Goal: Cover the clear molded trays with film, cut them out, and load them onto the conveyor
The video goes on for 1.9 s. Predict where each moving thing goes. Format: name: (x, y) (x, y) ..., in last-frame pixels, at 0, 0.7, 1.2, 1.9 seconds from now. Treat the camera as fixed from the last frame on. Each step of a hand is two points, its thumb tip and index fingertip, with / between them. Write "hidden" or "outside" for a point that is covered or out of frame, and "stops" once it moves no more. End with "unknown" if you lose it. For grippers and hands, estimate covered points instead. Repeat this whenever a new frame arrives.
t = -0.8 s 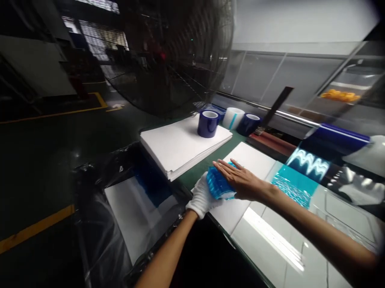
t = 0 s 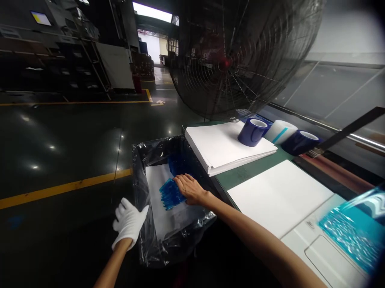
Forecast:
stack of blue film-covered trays: (172, 193) (186, 195) stops
left hand: (151, 201)/(126, 192) (140, 204)/(131, 204) (142, 203)/(133, 204) (142, 204)/(133, 208)
right hand: (187, 197)/(173, 178) (187, 199)/(184, 193) (186, 197)/(183, 190) (187, 196)/(185, 190)

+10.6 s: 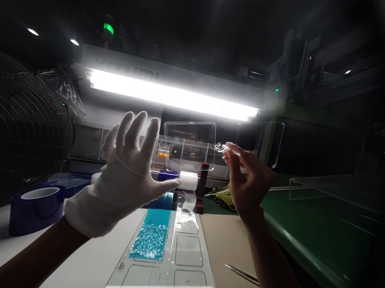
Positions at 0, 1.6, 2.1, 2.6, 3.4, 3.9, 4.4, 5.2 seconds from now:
slim utility knife: (242, 274) (242, 274) (242, 274) (242, 274) (242, 274) (242, 274) (241, 265) outside
clear molded tray: (189, 145) outside outside outside outside outside outside outside
clear molded tray: (260, 146) outside outside outside outside (216, 237) (219, 241) (219, 241)
curly clear plastic sprue: (221, 148) outside outside outside outside (204, 232) stops
right hand: (229, 153)/(224, 146) outside/(202, 255) outside/(201, 278) outside/(193, 255) outside/(218, 272) (218, 244)/(218, 222) (237, 266)/(236, 271) outside

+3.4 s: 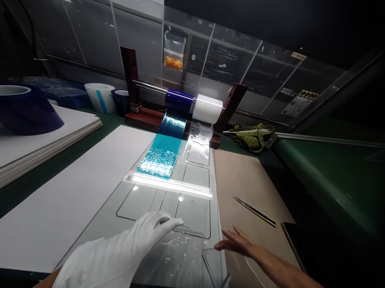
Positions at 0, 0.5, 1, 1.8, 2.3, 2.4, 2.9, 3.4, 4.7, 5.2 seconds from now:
slim utility knife: (254, 211) (254, 211) (254, 206) outside outside outside outside (257, 237) stops
clear molded tray: (165, 252) (155, 235) (161, 263) outside outside outside outside (192, 287) (189, 212) (187, 216)
clear molded tray: (215, 268) (227, 173) (230, 176) stops
curly clear plastic sprue: (192, 235) (215, 166) stops
left hand: (157, 232)/(177, 218) (169, 235)/(171, 203) unknown
right hand: outside/(235, 226) (229, 180)/(235, 162) (250, 208)/(245, 208) unknown

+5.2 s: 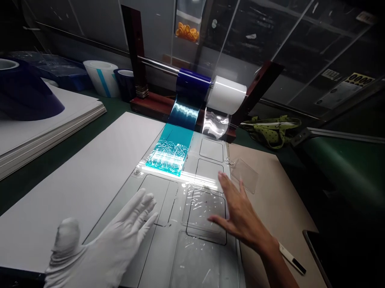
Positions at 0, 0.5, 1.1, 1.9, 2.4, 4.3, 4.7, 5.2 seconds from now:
slim utility knife: (289, 256) (289, 256) (292, 261) outside outside outside outside outside
clear molded tray: (245, 175) (254, 167) (247, 283) (237, 278) (229, 278) hidden outside outside
curly clear plastic sprue: (230, 164) (239, 161) outside outside outside hidden hidden hidden
right hand: (209, 213)/(219, 175) (246, 154)/(240, 161) outside outside outside outside outside outside

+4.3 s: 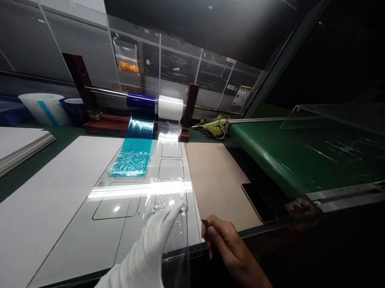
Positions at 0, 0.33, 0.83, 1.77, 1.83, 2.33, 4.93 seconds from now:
slim utility knife: (209, 230) (199, 248) (203, 246) (235, 245) (251, 249) (251, 230) hidden
clear molded tray: hidden (177, 251) (183, 248) (213, 238) (213, 232) (212, 231) (129, 165)
right hand: (210, 222)/(202, 234) outside/(192, 263) outside/(197, 262) outside/(229, 255) (251, 282)/(237, 251) (238, 218)/(233, 219) (177, 174)/(181, 147)

